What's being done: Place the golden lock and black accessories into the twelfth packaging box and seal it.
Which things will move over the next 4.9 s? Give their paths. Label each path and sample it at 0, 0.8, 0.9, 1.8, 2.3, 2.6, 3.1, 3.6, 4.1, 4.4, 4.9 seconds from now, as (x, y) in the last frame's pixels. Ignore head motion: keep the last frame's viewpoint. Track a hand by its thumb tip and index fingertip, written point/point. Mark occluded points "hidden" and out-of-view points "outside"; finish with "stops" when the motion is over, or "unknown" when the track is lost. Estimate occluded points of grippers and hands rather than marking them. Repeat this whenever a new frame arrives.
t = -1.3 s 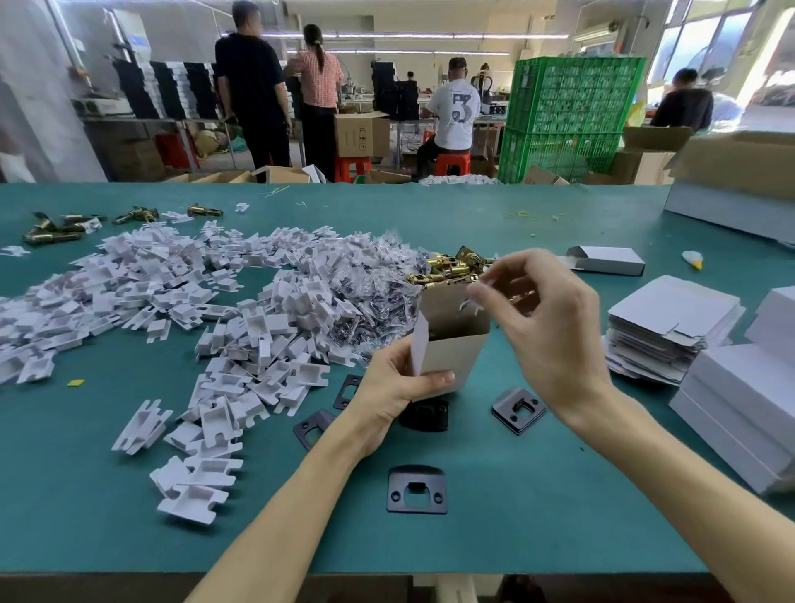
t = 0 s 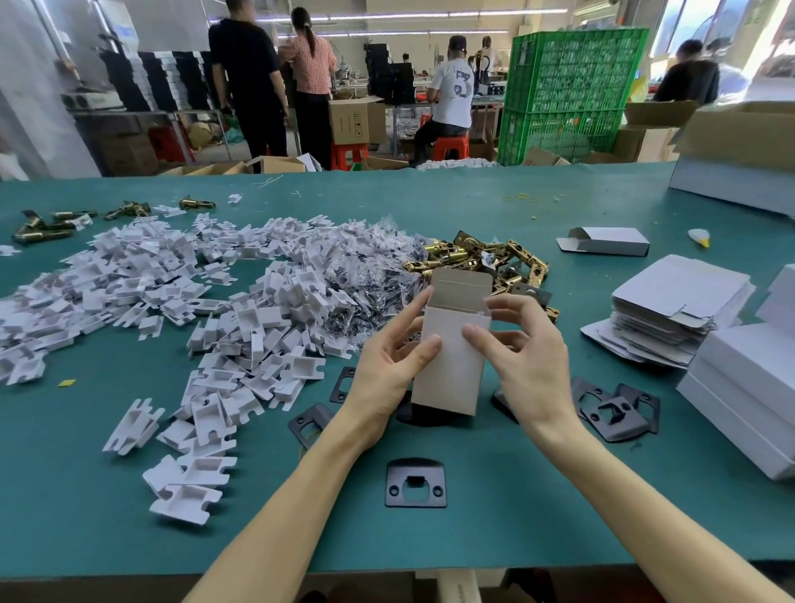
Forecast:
small white packaging box: (450, 357) (451, 391) (448, 389) (462, 357) (457, 356) (461, 354) (470, 350) (470, 352) (464, 370) (591, 340) (751, 330)
left hand: (439, 334)/(428, 286) (445, 338)/(445, 304) (441, 337)/(435, 295) (417, 322)/(412, 336) (410, 321)/(422, 318) (412, 323)/(428, 316) (420, 323)/(435, 306) (440, 340)/(441, 310) (429, 343)/(442, 336) (438, 347)/(454, 360) (434, 345)/(452, 357)
right hand: (466, 324)/(488, 299) (480, 342)/(471, 339) (476, 343)/(467, 337) (499, 343)/(505, 322) (493, 345)/(491, 323) (495, 345)/(493, 329) (506, 341)/(498, 333) (439, 383)/(497, 339) (447, 397)/(505, 325) (571, 366)/(607, 302) (720, 349)/(775, 315)

